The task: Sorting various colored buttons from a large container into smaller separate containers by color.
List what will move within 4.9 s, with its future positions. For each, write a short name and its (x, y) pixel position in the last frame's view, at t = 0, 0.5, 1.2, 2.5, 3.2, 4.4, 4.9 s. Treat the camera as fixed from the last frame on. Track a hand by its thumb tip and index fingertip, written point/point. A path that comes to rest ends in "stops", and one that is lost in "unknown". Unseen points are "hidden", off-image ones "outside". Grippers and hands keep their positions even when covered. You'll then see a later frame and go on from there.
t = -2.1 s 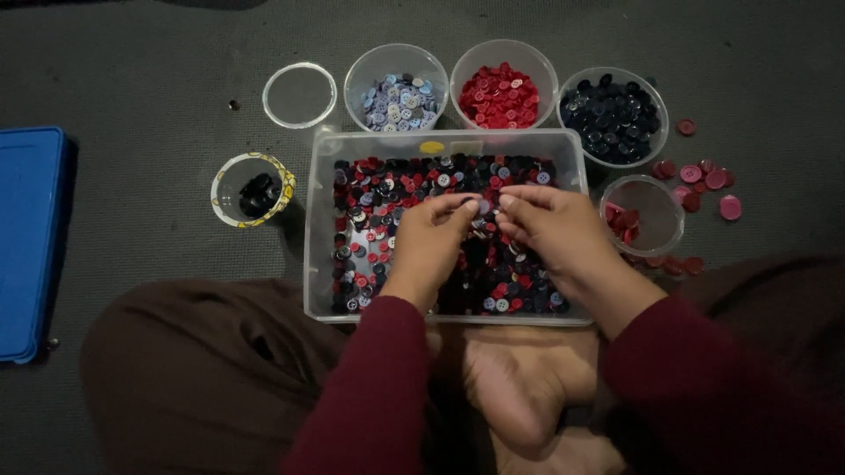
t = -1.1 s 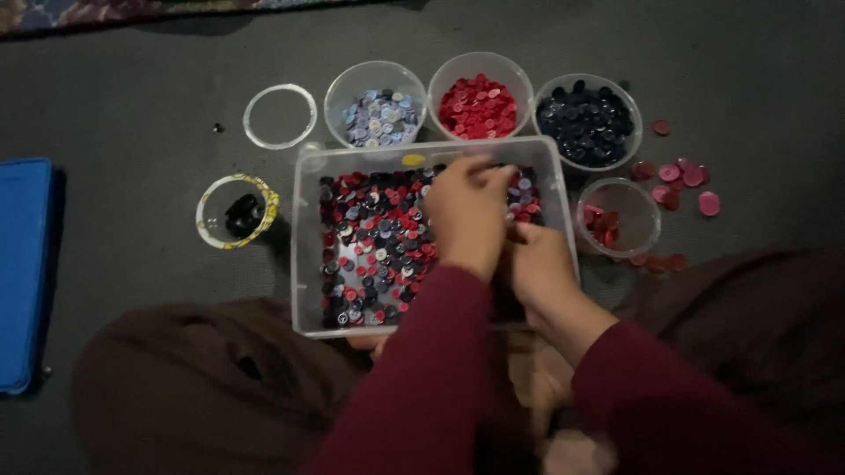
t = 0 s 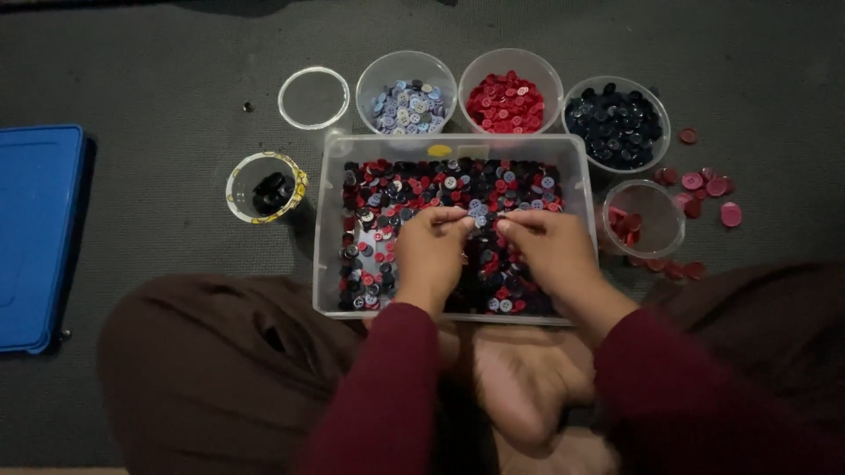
left hand: (469, 224)/(464, 218) (481, 217)/(481, 206) (468, 219)/(469, 213) (487, 215)/(478, 210) (487, 224)/(486, 219) (463, 231)/(461, 230) (483, 158)/(477, 160)
right hand: (501, 230)/(504, 221) (513, 213)/(512, 204) (522, 150)/(523, 132) (545, 170)/(552, 154) (512, 228)/(506, 216) (494, 206)/(488, 195) (505, 212)/(496, 204)

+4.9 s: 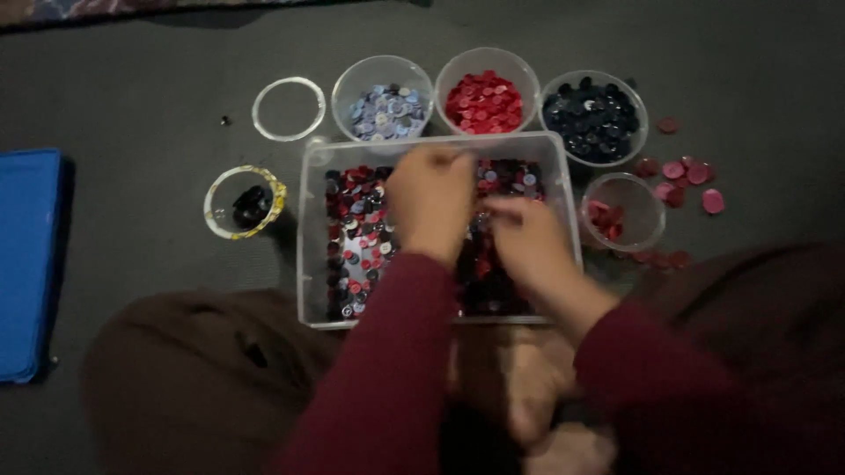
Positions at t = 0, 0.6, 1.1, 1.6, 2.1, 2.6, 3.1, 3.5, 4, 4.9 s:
dark navy button: hidden hidden hidden hidden (475, 200) (489, 174) hidden hidden hidden hidden
dark navy button: hidden hidden hidden hidden (441, 186) (450, 187) (568, 105) hidden hidden hidden
left hand: (466, 164)/(461, 166) (446, 263)/(441, 237) (461, 213)/(456, 206) (465, 187)/(456, 181) (437, 196)/(437, 191) (447, 197)/(445, 192) (562, 124)/(558, 118) (471, 180)/(468, 180) (472, 195)/(465, 181) (470, 185)/(460, 181)
right hand: (491, 216)/(483, 208) (483, 275)/(486, 247) (503, 254)/(495, 242) (494, 214)/(493, 201) (483, 208)/(482, 197) (490, 189)/(500, 182) (576, 168)/(580, 165) (511, 233)/(507, 228) (515, 204)/(523, 190) (506, 185)/(503, 179)

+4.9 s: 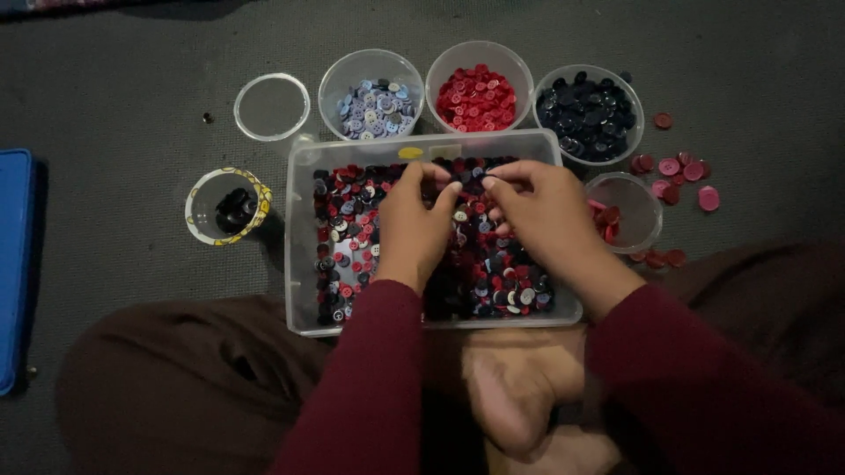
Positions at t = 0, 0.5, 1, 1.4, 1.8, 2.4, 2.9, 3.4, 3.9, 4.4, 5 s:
dark navy button: (454, 179) (519, 150) hidden hidden hidden hidden hidden hidden hidden hidden hidden
dark navy button: hidden hidden hidden hidden hidden hidden (505, 167) (496, 183) hidden hidden hidden
left hand: (455, 185)/(446, 180) (514, 162)/(508, 156) (530, 115)/(520, 113) (465, 238)/(464, 227) (436, 210)/(433, 201) (475, 188)/(460, 175) (456, 183)/(454, 175) (447, 184)/(444, 178) (485, 174)/(479, 171) (494, 162)/(488, 153) (477, 221)/(482, 209)
right hand: (492, 185)/(490, 177) (571, 125)/(586, 115) (519, 230)/(513, 216) (492, 240)/(495, 232) (492, 220)/(495, 202) (498, 213)/(497, 209) (518, 168)/(509, 165) (510, 187)/(494, 177) (568, 145)/(560, 127) (499, 266)/(490, 255) (497, 223)/(502, 221)

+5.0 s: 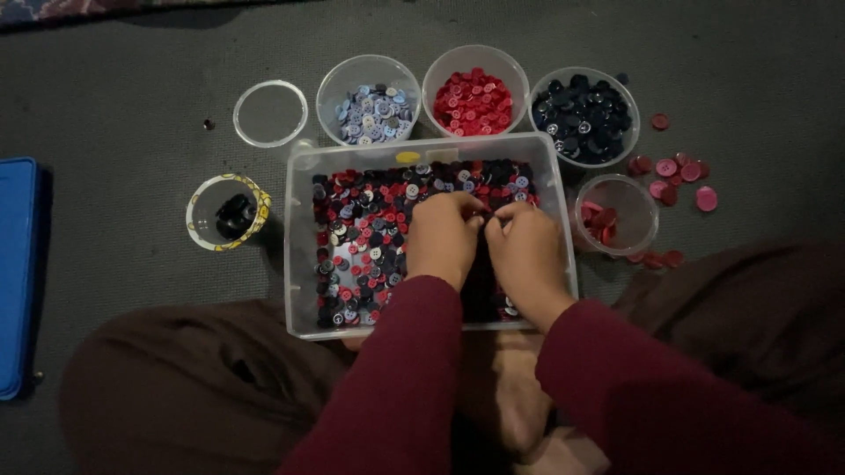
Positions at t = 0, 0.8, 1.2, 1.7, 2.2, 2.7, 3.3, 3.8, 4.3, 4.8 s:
dark navy button: hidden hidden hidden hidden (487, 218) (484, 188) (483, 192) (486, 183) hidden hidden
left hand: (475, 223)/(480, 211) (485, 215)/(485, 212) (543, 128)/(532, 115) (471, 227)/(476, 208) (464, 209)/(466, 207) (464, 194)/(467, 187) (478, 200)/(461, 200) (478, 195)/(476, 192) (456, 196)/(462, 180) (437, 213)/(434, 204)
right hand: (496, 224)/(500, 222) (562, 127)/(561, 126) (506, 221)/(507, 233) (496, 239)/(497, 228) (495, 228)/(491, 218) (490, 199)/(493, 183) (490, 198)/(496, 188) (496, 189)/(499, 176) (545, 155)/(530, 134) (491, 189)/(503, 164)

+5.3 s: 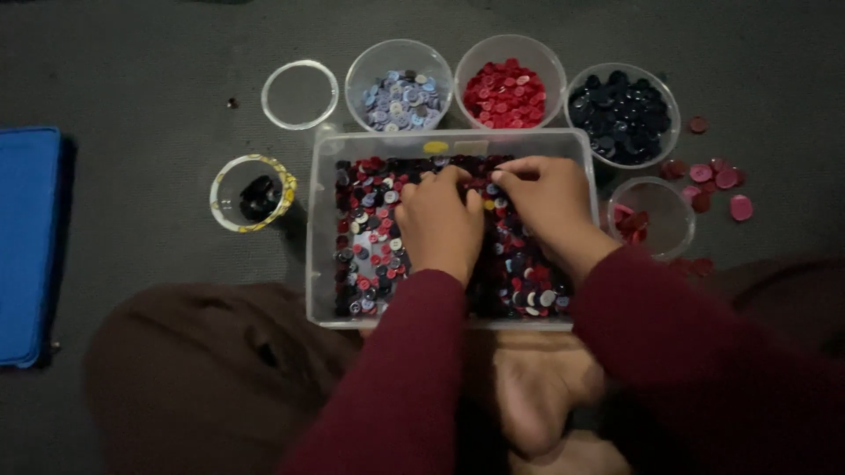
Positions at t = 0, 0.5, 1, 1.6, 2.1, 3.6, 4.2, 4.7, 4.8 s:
dark navy button: (495, 169) (521, 161) (613, 91) hidden hidden hidden hidden hidden hidden
left hand: (471, 197)/(468, 186) (484, 179)/(474, 167) (484, 174)/(476, 167) (458, 185)/(458, 171) (463, 194)/(449, 173) (514, 158)/(506, 151) (481, 212)/(481, 206) (471, 221)/(469, 219) (469, 223)/(468, 220)
right hand: (498, 178)/(501, 171) (521, 171)/(529, 168) (617, 108)/(624, 91) (516, 191)/(515, 170) (509, 188)/(508, 173) (522, 155)/(522, 138) (525, 173)/(519, 152) (514, 177)/(527, 170) (516, 174)/(528, 168)

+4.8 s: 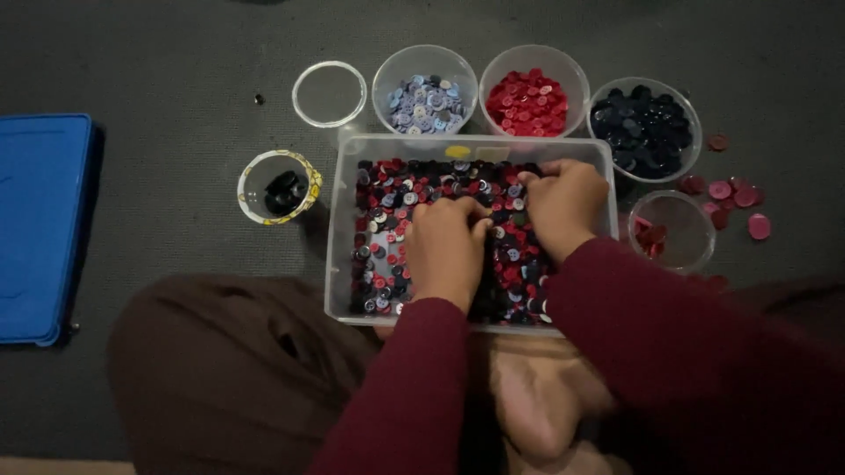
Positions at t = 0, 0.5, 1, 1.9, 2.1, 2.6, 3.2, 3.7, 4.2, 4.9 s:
dark navy button: (528, 169) (552, 146) hidden hidden hidden hidden hidden hidden hidden hidden
left hand: (486, 226)/(485, 223) (503, 190)/(503, 190) (566, 148)/(554, 135) (493, 204)/(492, 195) (500, 201)/(488, 197) (476, 215)/(472, 213) (476, 205)/(474, 193) (484, 203)/(487, 190) (525, 194)/(521, 187) (594, 146)/(583, 122)
right hand: (533, 179)/(546, 174) (557, 156)/(551, 155) (595, 154)/(594, 142) (537, 227)/(530, 211) (518, 225)/(519, 208) (524, 241)/(523, 224) (508, 219)/(509, 209) (527, 207)/(532, 203) (530, 187)/(533, 182) (634, 140)/(632, 118)

